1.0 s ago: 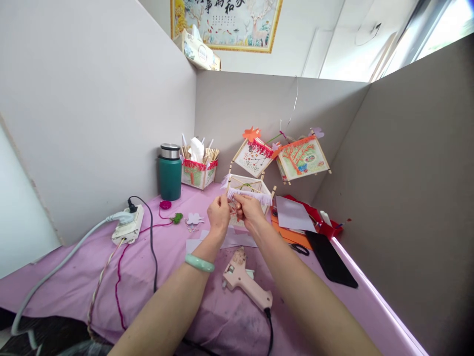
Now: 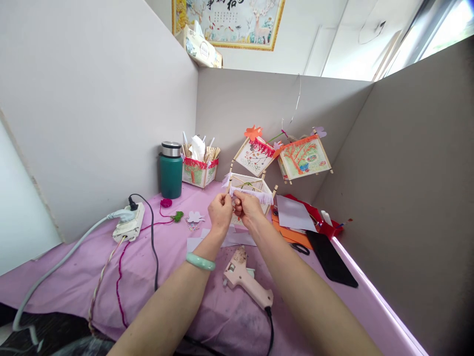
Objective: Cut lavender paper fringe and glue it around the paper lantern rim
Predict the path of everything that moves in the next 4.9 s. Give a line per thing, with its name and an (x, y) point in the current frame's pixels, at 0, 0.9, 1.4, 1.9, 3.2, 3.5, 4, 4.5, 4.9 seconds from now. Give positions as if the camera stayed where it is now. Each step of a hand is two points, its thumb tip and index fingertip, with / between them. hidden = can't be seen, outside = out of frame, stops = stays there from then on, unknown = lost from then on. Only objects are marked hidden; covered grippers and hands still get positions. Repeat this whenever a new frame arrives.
left hand: (228, 196)/(231, 200) (233, 195)/(233, 198) (232, 196)/(233, 199) (233, 195)/(233, 199) (229, 198)/(228, 193) (237, 191)/(239, 189) (232, 191)/(234, 187) (238, 193)/(237, 207) (247, 196)/(242, 206)
right hand: (234, 192)/(238, 197) (237, 194)/(239, 199) (245, 194)/(241, 190) (245, 198)/(241, 189) (248, 194)/(242, 186) (246, 196)/(241, 190) (257, 200)/(251, 192) (257, 204)/(254, 210) (255, 199)/(257, 209)

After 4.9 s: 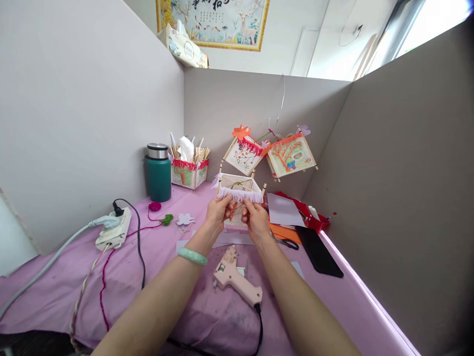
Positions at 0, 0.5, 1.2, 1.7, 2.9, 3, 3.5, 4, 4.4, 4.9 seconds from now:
left hand: (235, 195)/(230, 206) (241, 200)/(235, 208) (241, 201)/(234, 208) (241, 201)/(235, 208) (236, 197)/(230, 207) (236, 197)/(230, 207) (236, 197)/(230, 207) (229, 194)/(226, 205) (230, 196)/(227, 206) (225, 192)/(224, 204)
right hand: (243, 198)/(245, 208) (244, 200)/(248, 209) (263, 198)/(256, 205) (255, 199)/(257, 204) (252, 198)/(255, 204) (254, 197)/(255, 205) (259, 195)/(258, 203) (244, 201)/(241, 208) (241, 199)/(241, 210) (240, 200)/(239, 209)

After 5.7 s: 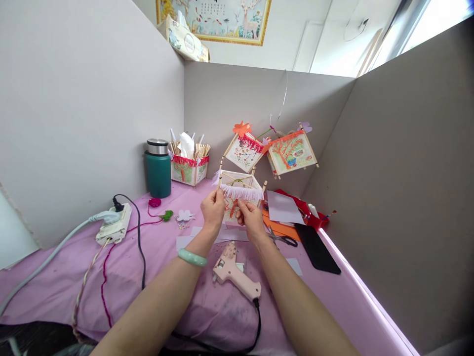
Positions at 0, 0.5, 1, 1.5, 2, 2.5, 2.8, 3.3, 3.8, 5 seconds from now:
left hand: (222, 190)/(225, 200) (231, 192)/(229, 200) (221, 189)/(225, 200) (224, 189)/(226, 190) (228, 190)/(227, 198) stops
right hand: (238, 200)/(237, 208) (238, 201)/(236, 207) (238, 201)/(237, 209) (237, 201)/(236, 209) (238, 201)/(236, 209) (240, 198)/(234, 203) (230, 192)/(227, 179) (235, 193)/(231, 177) (242, 199)/(241, 195) (249, 210)/(243, 203)

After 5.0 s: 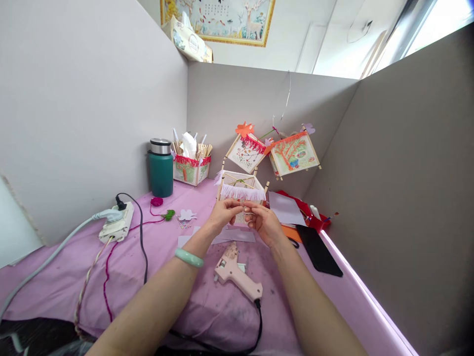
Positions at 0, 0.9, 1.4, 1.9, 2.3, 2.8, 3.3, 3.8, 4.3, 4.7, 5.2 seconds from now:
paper lantern with lavender fringe: (241, 198) (241, 198) (241, 198) (241, 198) (241, 198) (241, 199) (246, 199) (238, 197) (235, 196) (232, 193) (227, 192)
left hand: (245, 207)/(244, 208) (241, 212)/(241, 213) (244, 217)/(244, 220) (226, 196)/(227, 202) (230, 198)/(233, 197) (220, 203)/(219, 198) (225, 203)/(226, 197) (215, 200)/(214, 188) (229, 198)/(225, 201) (227, 204)/(223, 203) (211, 201)/(209, 198)
right hand: (251, 210)/(245, 204) (246, 218)/(242, 212) (247, 218)/(245, 212) (271, 205)/(267, 211) (264, 210)/(259, 201) (257, 215)/(256, 209) (260, 214)/(259, 210) (249, 215)/(248, 210) (246, 219)/(241, 215) (254, 216)/(249, 215) (254, 217)/(251, 214)

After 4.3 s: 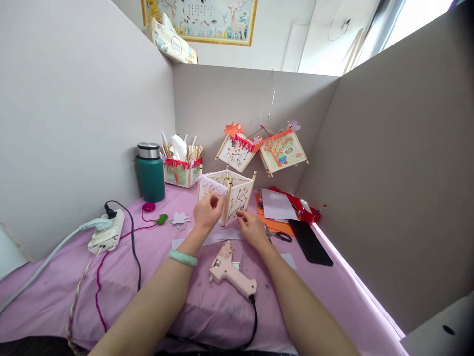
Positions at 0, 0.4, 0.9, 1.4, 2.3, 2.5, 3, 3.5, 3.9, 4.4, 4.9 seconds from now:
left hand: (221, 199)/(217, 201) (219, 205)/(216, 204) (204, 203)/(201, 200) (205, 204)/(205, 203) (215, 196)/(215, 197) (232, 212)/(236, 213) (232, 215)/(232, 216) (232, 217)/(231, 217) (232, 217)/(231, 217) (229, 212)/(231, 213) (231, 216)/(231, 219)
right hand: (238, 218)/(234, 214) (247, 215)/(242, 214) (247, 216)/(244, 213) (244, 216)/(242, 210) (245, 208)/(244, 211) (235, 216)/(234, 224) (234, 217)/(229, 221) (235, 225)/(228, 221) (235, 223)/(229, 221) (236, 219)/(231, 216) (234, 223)/(230, 223)

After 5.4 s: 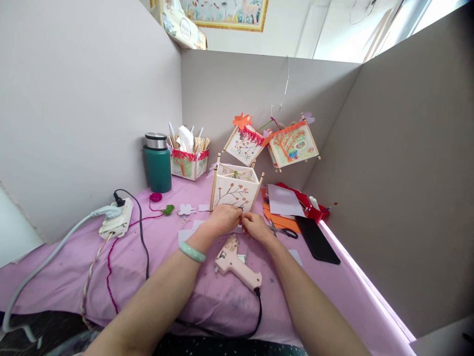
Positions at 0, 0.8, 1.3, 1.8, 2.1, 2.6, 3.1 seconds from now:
left hand: (239, 217)/(239, 220) (235, 206)/(234, 211) (241, 207)/(245, 211) (249, 211)/(244, 211) (245, 213)/(242, 214) (229, 199)/(229, 202) (245, 210)/(246, 212)
right hand: (242, 221)/(242, 226) (247, 206)/(245, 211) (244, 205)/(242, 215) (246, 208)/(246, 219) (243, 211)/(245, 218) (244, 207)/(242, 211) (244, 208)/(243, 213)

